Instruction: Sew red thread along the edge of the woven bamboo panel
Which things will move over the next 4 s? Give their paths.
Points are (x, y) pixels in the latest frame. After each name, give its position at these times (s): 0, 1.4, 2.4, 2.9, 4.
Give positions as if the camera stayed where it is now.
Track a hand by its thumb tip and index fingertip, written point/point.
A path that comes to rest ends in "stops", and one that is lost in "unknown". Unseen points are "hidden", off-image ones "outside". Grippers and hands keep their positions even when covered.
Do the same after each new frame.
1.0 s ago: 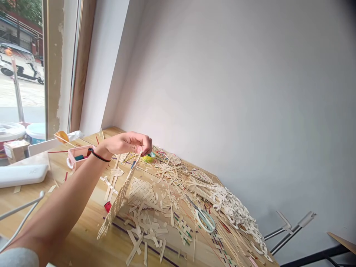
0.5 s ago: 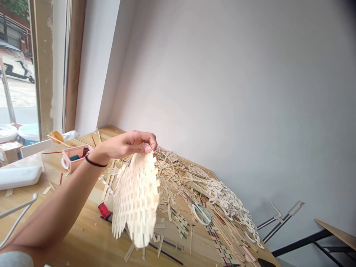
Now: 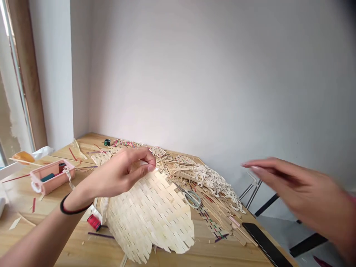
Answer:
woven bamboo panel: (149, 214) (166, 197) (162, 198) (160, 198) (158, 196)
white braided trim strip: (95, 211) (140, 199) (134, 205) (131, 205) (129, 204)
left hand: (152, 166)/(150, 171) (164, 164)/(162, 166) (165, 165)/(162, 168) (163, 165)/(160, 168) (159, 163)/(157, 166)
right hand: (235, 164)/(231, 168) (176, 159)/(168, 164) (172, 160)/(167, 156) (174, 160)/(168, 161) (173, 163)/(170, 167)

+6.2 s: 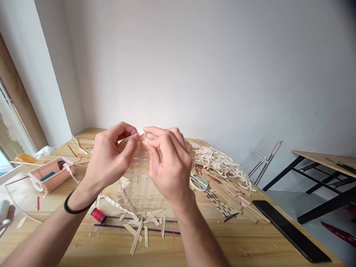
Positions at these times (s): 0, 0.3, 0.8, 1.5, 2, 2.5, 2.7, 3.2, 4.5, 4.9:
woven bamboo panel: (144, 175) (142, 168) (140, 145) (135, 158) (123, 183) (116, 175) (110, 155) (101, 151) (124, 147) (115, 146)
needle with red thread: (142, 139) (143, 138) (145, 138) (162, 129) (173, 127) (188, 126) (195, 131) (228, 132) (128, 149) (169, 169)
white braided trim strip: (116, 204) (112, 203) (64, 185) (102, 196) (85, 195) (83, 190) (86, 185) (69, 178) (83, 196) (78, 197)
left hand: (138, 137)/(139, 142) (139, 138)/(140, 143) (130, 139)/(139, 139) (120, 127)/(121, 131) (125, 137)/(121, 143) (114, 130)/(112, 134) (98, 121)/(98, 121) (71, 110)/(68, 109) (100, 116)/(101, 121) (87, 110)/(89, 116)
right hand: (149, 140)/(146, 150) (148, 141)/(143, 146) (151, 142)/(148, 140) (175, 133)/(161, 130) (174, 125)/(172, 126) (189, 123)/(188, 127) (196, 131)/(194, 137) (228, 132)/(228, 135) (130, 155)/(130, 158) (180, 182)/(184, 185)

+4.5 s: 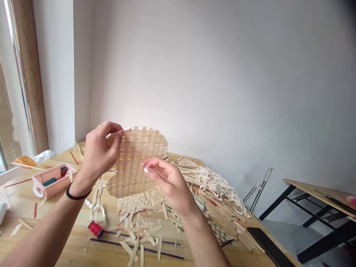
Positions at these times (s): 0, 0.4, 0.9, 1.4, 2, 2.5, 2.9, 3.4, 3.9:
woven bamboo panel: (136, 161) (127, 159) (120, 159) (123, 159) (122, 151) (124, 152) stops
needle with red thread: (142, 163) (172, 185) (199, 182) (208, 173) (188, 181) (180, 186) (151, 159) (152, 156) (184, 154)
white braided trim strip: (98, 202) (92, 203) (87, 196) (87, 196) (89, 196) (88, 194) stops
left hand: (121, 132)/(121, 136) (111, 126)/(110, 130) (102, 124)/(100, 128) (103, 124)/(101, 127) (97, 120)/(95, 123) (96, 120)/(96, 122) (98, 121)/(96, 121) (98, 120)/(96, 120) (98, 121)/(98, 123)
right hand: (144, 169)/(143, 171) (183, 198)/(186, 202) (215, 191)/(221, 202) (228, 179)/(222, 180) (205, 194)/(214, 205) (201, 205)/(209, 215) (201, 215)/(208, 225) (209, 182)/(204, 188) (229, 165)/(220, 171)

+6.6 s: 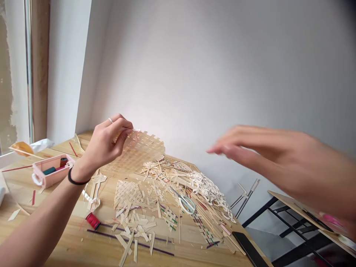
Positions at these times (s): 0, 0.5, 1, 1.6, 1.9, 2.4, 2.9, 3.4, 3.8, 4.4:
woven bamboo panel: (136, 151) (144, 162) (147, 166) (149, 169) (147, 172) (146, 175) (142, 184) (145, 190) (146, 204) (148, 203)
needle with red thread: (137, 138) (147, 148) (150, 150) (158, 137) (156, 138) (165, 123) (221, 130) (211, 160) (155, 171) (151, 180)
white braided trim strip: (90, 197) (94, 195) (98, 195) (97, 196) (97, 197) (93, 198) (93, 194) (100, 196) (111, 197) (118, 197)
left hand: (128, 130)/(132, 134) (141, 139)/(146, 145) (143, 142)/(145, 148) (143, 143)/(149, 151) (143, 143)/(148, 150) (144, 143)/(147, 151) (145, 146)/(147, 155) (151, 154)/(153, 163) (153, 158)/(153, 164) (153, 162)/(153, 165)
right hand: (205, 139)/(198, 149) (145, 140)/(147, 143) (146, 138)/(148, 144) (163, 113)/(168, 123) (163, 117)/(163, 118) (189, 103)/(183, 85) (274, 116)/(295, 108) (254, 161)/(265, 159) (207, 167)/(202, 163) (162, 176)/(161, 166)

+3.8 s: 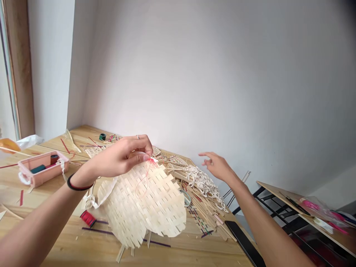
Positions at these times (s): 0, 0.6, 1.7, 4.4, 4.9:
woven bamboo panel: (142, 202) (144, 200) (142, 195) (147, 180) (149, 183)
needle with red thread: (151, 166) (147, 177) (150, 171) (138, 153) (149, 151)
white braided trim strip: (105, 196) (112, 195) (110, 196) (107, 200) (105, 200)
left hand: (150, 153)/(149, 160) (149, 157)/(149, 161) (150, 153)/(147, 158) (144, 140)/(141, 143) (141, 140)/(139, 144)
right hand: (203, 160)/(199, 157) (159, 171)/(158, 162) (174, 182)/(187, 186) (173, 163)/(162, 168) unknown

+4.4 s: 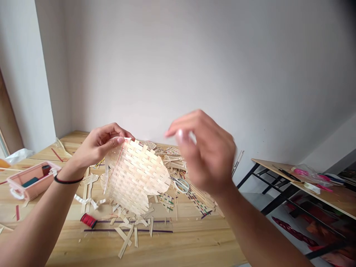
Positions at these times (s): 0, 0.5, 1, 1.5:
woven bamboo panel: (136, 176) (137, 178) (133, 192) (122, 207)
needle with red thread: (123, 152) (136, 148) (144, 146) (153, 142)
white braided trim strip: (96, 202) (93, 202) (93, 202) (84, 198)
left hand: (127, 138)/(125, 142) (124, 139)/(122, 143) (125, 144)/(125, 148) (116, 142)/(117, 147)

